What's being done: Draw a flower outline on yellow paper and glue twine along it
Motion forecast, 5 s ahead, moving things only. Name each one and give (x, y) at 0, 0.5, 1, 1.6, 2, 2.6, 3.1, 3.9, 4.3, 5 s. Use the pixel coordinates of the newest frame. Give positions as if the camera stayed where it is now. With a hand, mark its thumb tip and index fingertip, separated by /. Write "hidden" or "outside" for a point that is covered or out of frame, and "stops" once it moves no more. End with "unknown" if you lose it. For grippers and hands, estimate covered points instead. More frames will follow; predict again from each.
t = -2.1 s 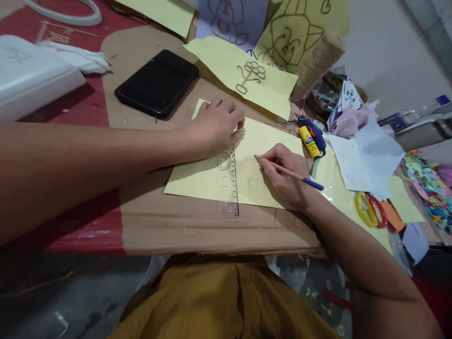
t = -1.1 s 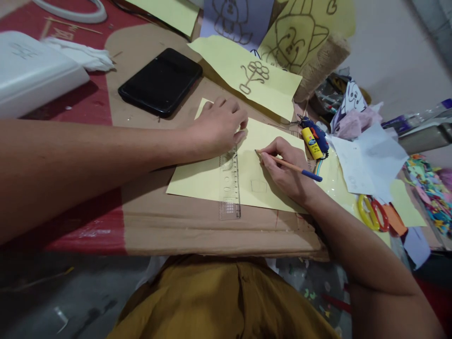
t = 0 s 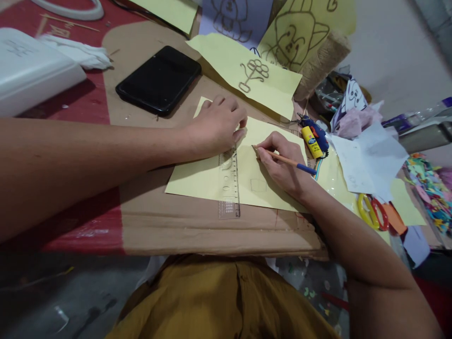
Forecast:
left hand: (246, 128)/(244, 127) (253, 129)/(247, 124) (255, 131)/(247, 125) (251, 133)/(246, 123) (248, 129)/(245, 122) (245, 126)/(243, 125) stops

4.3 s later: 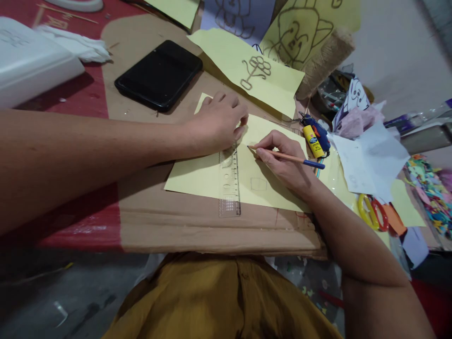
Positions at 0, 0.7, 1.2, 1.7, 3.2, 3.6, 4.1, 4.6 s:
wooden pencil with blue end: (285, 156) (289, 156) (295, 153) (402, 155) (305, 162) (311, 163) (312, 169) (299, 185)
left hand: (246, 125)/(245, 122) (243, 125)/(243, 124) (243, 125)/(243, 125) (234, 126)/(236, 126) (226, 128)/(226, 122) (212, 159)/(225, 139) (217, 159)/(222, 139) (226, 163)/(228, 139)
right hand: (256, 151)/(255, 154) (258, 150)/(259, 155) (266, 144)/(267, 148) (375, 119)/(367, 129) (288, 146)/(282, 142) (294, 144)/(288, 141) (291, 149)/(282, 144) (273, 169)/(266, 175)

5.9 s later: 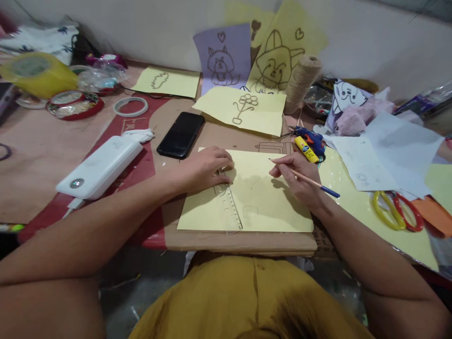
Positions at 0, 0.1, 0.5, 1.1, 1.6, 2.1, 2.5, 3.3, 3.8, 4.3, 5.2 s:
wooden pencil with blue end: (304, 178) (302, 177) (304, 174) (299, 173) (292, 160) (286, 164) (284, 163) (284, 163) (311, 150) (311, 175) (302, 149)
clear plastic ruler: (226, 201) (226, 200) (226, 199) (230, 205) (230, 200) (223, 206) (225, 201) (217, 195) (219, 195) stops
yellow glue stick: (307, 150) (307, 150) (307, 150) (307, 150) (307, 150) (307, 150) (307, 150) (307, 150) (305, 148) (304, 147) (272, 141)
left hand: (232, 179)/(232, 172) (232, 179)/(233, 171) (235, 177)/(238, 170) (239, 187)/(242, 179) (241, 183)/(242, 172) (217, 199)/(231, 183) (220, 197)/(217, 186) (250, 193)/(249, 184) (219, 205)/(224, 190) (227, 197)/(223, 191) (261, 152)/(257, 137)
right hand: (277, 165)/(273, 164) (276, 166)/(272, 164) (275, 162)/(274, 160) (272, 163)/(270, 170) (266, 151)/(266, 149) (264, 158)/(264, 159) (264, 157)/(263, 158) (264, 157)/(261, 160) (289, 137)/(285, 142) (306, 155)/(307, 148) (275, 151)/(280, 139)

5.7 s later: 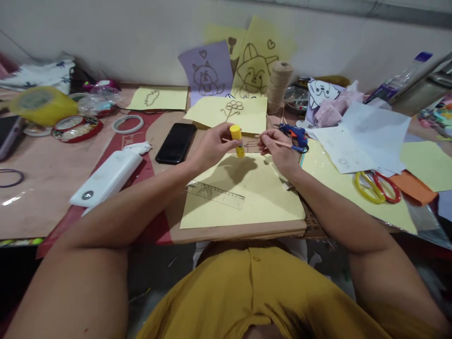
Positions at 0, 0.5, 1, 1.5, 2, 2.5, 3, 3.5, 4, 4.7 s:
wooden pencil with blue end: (281, 143) (282, 146) (282, 146) (282, 147) (281, 148) (280, 148) (280, 150) stops
left hand: (241, 143)/(239, 135) (241, 152)/(237, 148) (243, 155)/(239, 149) (243, 155)/(238, 150) (243, 156)/(238, 151) (242, 153)/(237, 149) (241, 153)/(236, 148) (241, 150)/(236, 145) (241, 151)/(237, 145) (243, 152)/(240, 146)
right hand: (260, 132)/(260, 138) (261, 136)/(260, 145) (261, 135)/(261, 143) (261, 135)/(261, 143) (260, 140)/(261, 144) (260, 141)/(261, 145) (258, 143)/(260, 146) stops

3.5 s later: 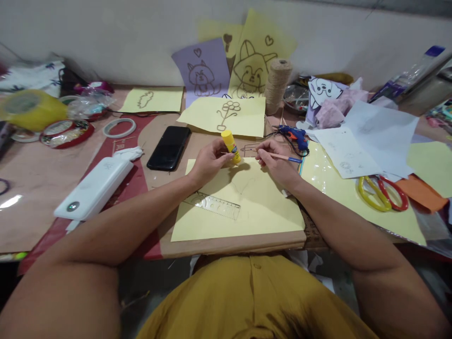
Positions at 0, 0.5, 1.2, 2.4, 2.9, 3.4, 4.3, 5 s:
yellow glue stick: (231, 146) (232, 146) (235, 146) (240, 149) (240, 150) (240, 150) (241, 150) (237, 147)
left hand: (237, 156)/(232, 149) (237, 156)/(233, 150) (239, 157)/(236, 151) (240, 159)/(242, 151) (240, 160)/(242, 152) (240, 160)/(242, 152) (242, 161)/(242, 153) (239, 156)/(239, 151)
right hand: (255, 148)/(256, 152) (254, 150)/(255, 154) (255, 150)/(255, 152) (253, 152)/(252, 155) (254, 152)/(252, 155) (253, 152)/(253, 155) (251, 157)/(252, 161) (251, 157)/(252, 159)

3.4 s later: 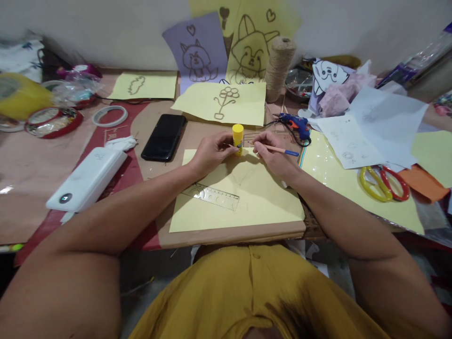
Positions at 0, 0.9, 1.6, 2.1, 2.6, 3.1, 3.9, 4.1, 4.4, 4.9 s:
yellow glue stick: (239, 139) (240, 140) (235, 137) (237, 138) (238, 138) (238, 138) (235, 132) (240, 138) (236, 131) (234, 135)
left hand: (238, 150)/(241, 142) (241, 151)/(241, 142) (237, 146)/(237, 140) (238, 148)/(240, 142) (239, 148)/(239, 144) (238, 149)/(239, 142) (234, 144)/(234, 134) (236, 145)/(238, 137) (244, 140)/(232, 125) (237, 144)/(235, 130)
right hand: (252, 141)/(252, 145) (250, 146)/(251, 151) (250, 147)/(251, 149) (250, 147)/(249, 150) (249, 145)/(252, 151) (248, 143)/(253, 152) (256, 135)/(254, 127) (251, 142)/(253, 126) (243, 146)/(246, 142) (251, 144)/(249, 142)

